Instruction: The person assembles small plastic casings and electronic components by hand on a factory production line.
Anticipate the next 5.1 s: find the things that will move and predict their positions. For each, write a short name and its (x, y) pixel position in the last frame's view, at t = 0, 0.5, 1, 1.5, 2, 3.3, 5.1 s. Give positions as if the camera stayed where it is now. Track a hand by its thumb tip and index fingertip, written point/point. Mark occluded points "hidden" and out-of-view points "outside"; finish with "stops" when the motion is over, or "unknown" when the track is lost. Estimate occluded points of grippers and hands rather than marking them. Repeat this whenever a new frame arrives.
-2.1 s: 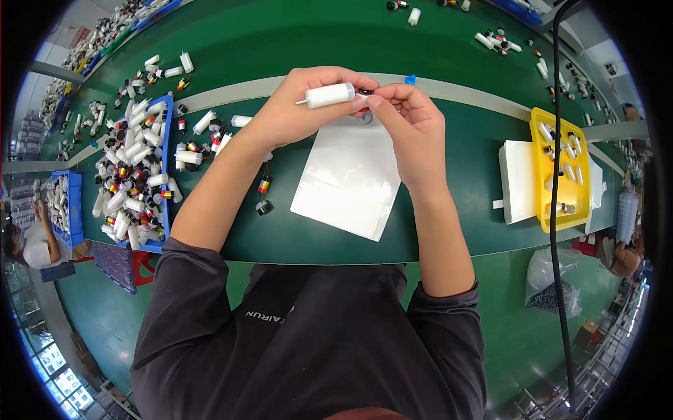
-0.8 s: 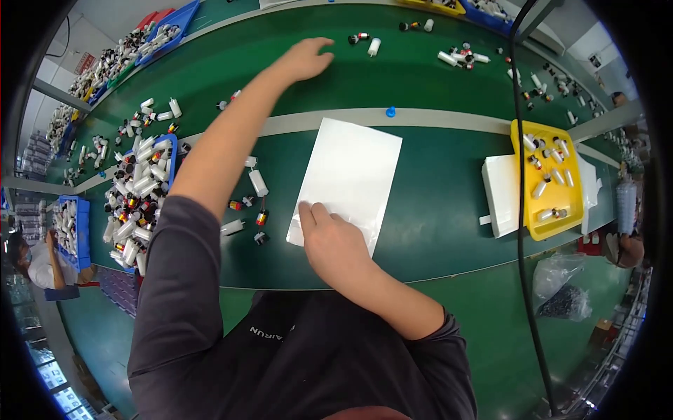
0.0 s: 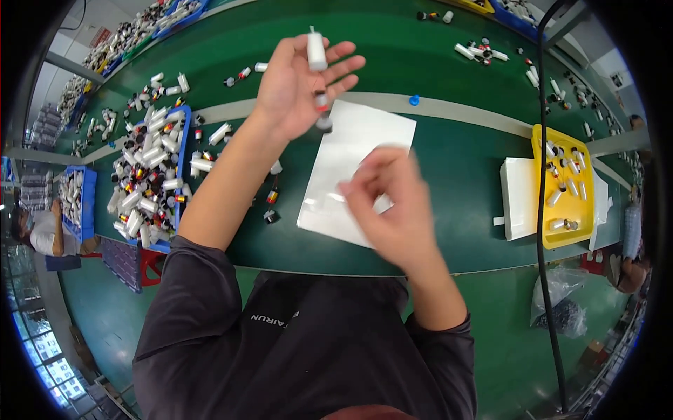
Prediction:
white cylinder with wired components: (317, 50) (309, 67) (291, 95) (310, 110) (316, 115) (340, 115) (224, 86)
white cylinder with wired components: (464, 51) (464, 51) (464, 51) (464, 51) (464, 51) hidden (323, 119)
small white adhesive strip: (365, 168) (405, 80) (414, 82) (381, 113) (370, 115) (375, 112) hidden
left hand: (308, 37)/(331, 41) (335, 86)/(377, 76) (358, 98)/(374, 79) (366, 113)/(381, 102) (365, 115)/(377, 100) (370, 114)/(379, 95) (327, 101)/(346, 109)
right hand: (340, 193)/(366, 161) (373, 120)/(405, 91) (394, 110)/(417, 89) (397, 111)/(391, 109) (382, 113)/(384, 109) (392, 111)/(391, 103) (337, 198)/(342, 195)

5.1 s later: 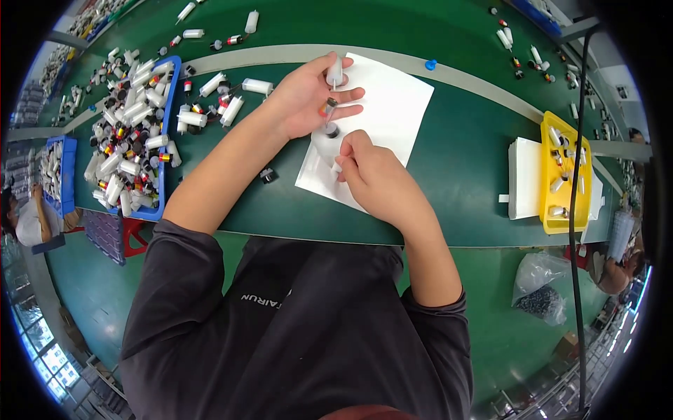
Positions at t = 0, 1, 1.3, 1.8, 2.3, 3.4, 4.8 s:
white cylinder with wired components: (334, 71) (349, 41) (367, 27) (355, 21) (348, 32) (346, 65) (259, 3)
small white adhesive strip: (336, 166) (386, 39) (431, 40) (429, 39) (413, 58) (402, 81) hidden
left hand: (337, 54)/(356, 66) (338, 28)/(357, 28) (360, 43)/(389, 40) (374, 74)/(384, 48) (369, 70)/(382, 55) (377, 81)/(394, 65) (448, 33)/(448, 27)
right hand: (342, 159)/(348, 157) (359, 94)/(390, 59) (372, 91)/(419, 51) (377, 89)/(421, 49) (405, 79)/(423, 62) (393, 79)/(401, 75) (335, 186)/(345, 167)

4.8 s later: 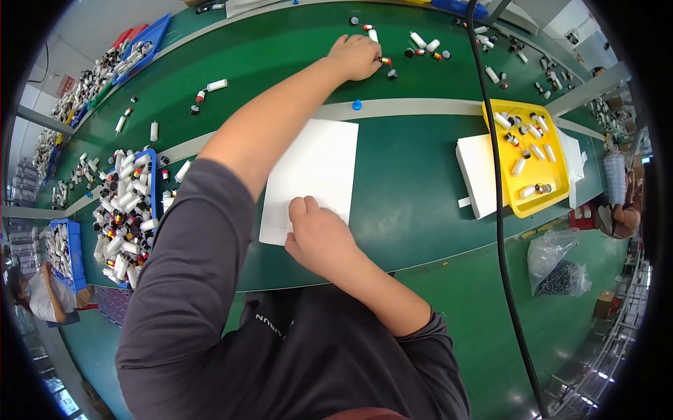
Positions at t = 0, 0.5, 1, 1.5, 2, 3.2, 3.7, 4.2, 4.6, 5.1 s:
white cylinder with wired components: (370, 58) (262, 99) (251, 93) (250, 98) (263, 102) (262, 113) (269, 128) (270, 135) (269, 135) (280, 108)
small white adhesive strip: hidden hidden (297, 217) (320, 102) (328, 113) (323, 126) (315, 134) (317, 133) (326, 128) hidden
left hand: (375, 61)/(375, 56) (269, 85)/(290, 75) (281, 93)/(296, 87) (272, 89)/(306, 89) (307, 131)/(318, 102) (307, 134)/(317, 116) (311, 134)/(322, 123) (313, 139)/(324, 123) (314, 134)/(324, 114) (267, 95)/(271, 77)
right hand: (300, 234)/(304, 216) (299, 228)/(303, 218) (302, 219)/(307, 214) (305, 151)/(328, 118) (316, 150)/(327, 125) (337, 127)/(333, 123) (326, 129)/(324, 128) (326, 129)/(325, 126) (331, 125)/(335, 120) (313, 201)/(313, 187)

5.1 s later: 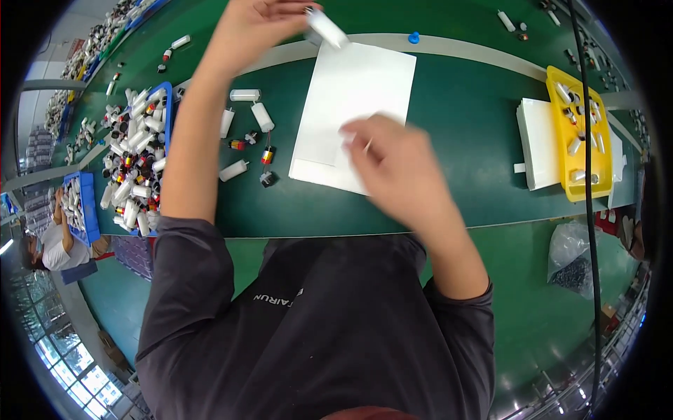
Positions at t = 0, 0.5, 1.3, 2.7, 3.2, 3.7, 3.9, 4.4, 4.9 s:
white cylinder with wired components: (327, 28) (159, 58) stops
white cylinder with wired components: hidden outside outside outside (233, 139) (276, 56) (294, 22) outside outside
white cylinder with wired components: hidden outside hidden (347, 2) (333, 36) (250, 67) (229, 79) stops
small white adhesive strip: hidden hidden (345, 166) outside (270, 103) (347, 8) outside (373, 32) (370, 45)
left hand: (309, 16)/outside outside (376, 1)/outside (318, 10)/(335, 5) (307, 5)/(331, 15) (270, 79)/(266, 57) (331, 49)/(348, 53) (339, 35)/(362, 18) (342, 45)/(348, 17)
right hand: (360, 142)/(361, 126) (350, 178)/(349, 164) (344, 173)/(365, 157) (366, 14)/outside (308, 114)/(293, 94) (321, 72)/(363, 16) (340, 46)/(393, 2) (352, 61)/(384, 38) (362, 65)/(379, 50)

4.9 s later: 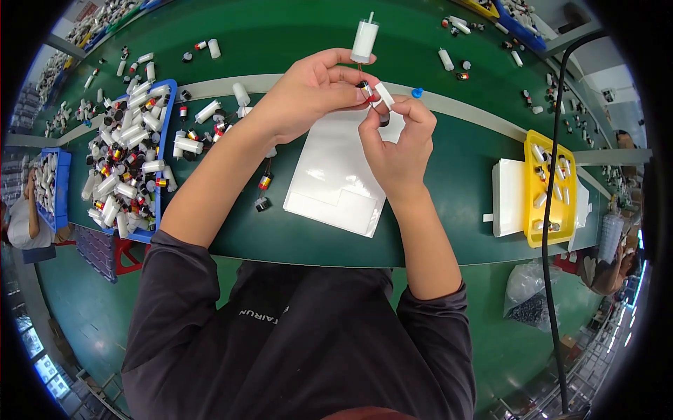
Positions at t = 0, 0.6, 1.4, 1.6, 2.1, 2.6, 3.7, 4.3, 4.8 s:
white cylinder with wired components: (364, 41) (352, 70) (382, 81) (407, 87) (294, 28) (223, 36) stops
white cylinder with wired components: (446, 60) (446, 60) (446, 60) (446, 60) (446, 60) (413, 45) (385, 72) (374, 65) (387, 87)
small white adhesive strip: (385, 96) (372, 107) (369, 106) (368, 107) hidden hidden hidden hidden hidden
small white adhesive strip: hidden hidden hidden hidden hidden hidden (400, 98) (405, 94) (371, 121)
left hand: (362, 91)/(370, 65) (364, 102)/(377, 88) (366, 108)/(375, 91) (362, 106)/(374, 90) (269, 42)/(271, 26) (419, 52)/(392, 42) (353, 93)/(395, 81) (372, 109)/(391, 81) (380, 120)/(400, 97)
right hand: (371, 112)/(394, 103) (387, 106)/(384, 104) (379, 104)/(382, 103) (383, 101)/(387, 94) (349, 218)/(349, 203) (342, 213)/(349, 197) (372, 120)/(403, 104) (377, 122)/(412, 102) (382, 120)/(382, 120)

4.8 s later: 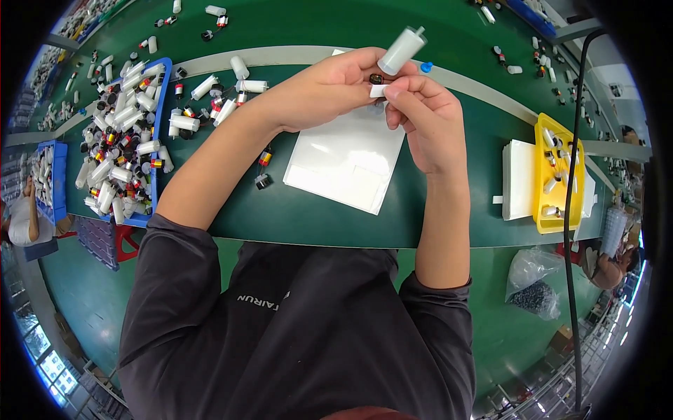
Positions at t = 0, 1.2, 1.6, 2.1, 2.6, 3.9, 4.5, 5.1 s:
white cylinder with wired components: (239, 68) (239, 68) (239, 68) (239, 68) outside (355, 36) (349, 40) (360, 62)
white cylinder with wired components: (401, 50) (349, 5) outside outside stops
small white adhesive strip: (379, 91) (309, 10) hidden hidden hidden hidden hidden hidden
small white adhesive strip: hidden hidden hidden (353, 184) (387, 98) (423, 79) (408, 70) (392, 81)
left hand: (388, 91)/(410, 68) (319, 22)/outside (296, 9)/outside (232, 69)/(236, 52) (284, 14)/(302, 8) (386, 61)/(399, 49) (384, 54)/(395, 42) (383, 82)/(401, 67)
right hand: (391, 91)/(390, 91) (388, 135)/(392, 123) (353, 192)/(358, 180) (357, 189)/(366, 175) (365, 135)/(399, 106) (395, 84)/(432, 82) (399, 85)/(419, 73) (405, 82)/(403, 80)

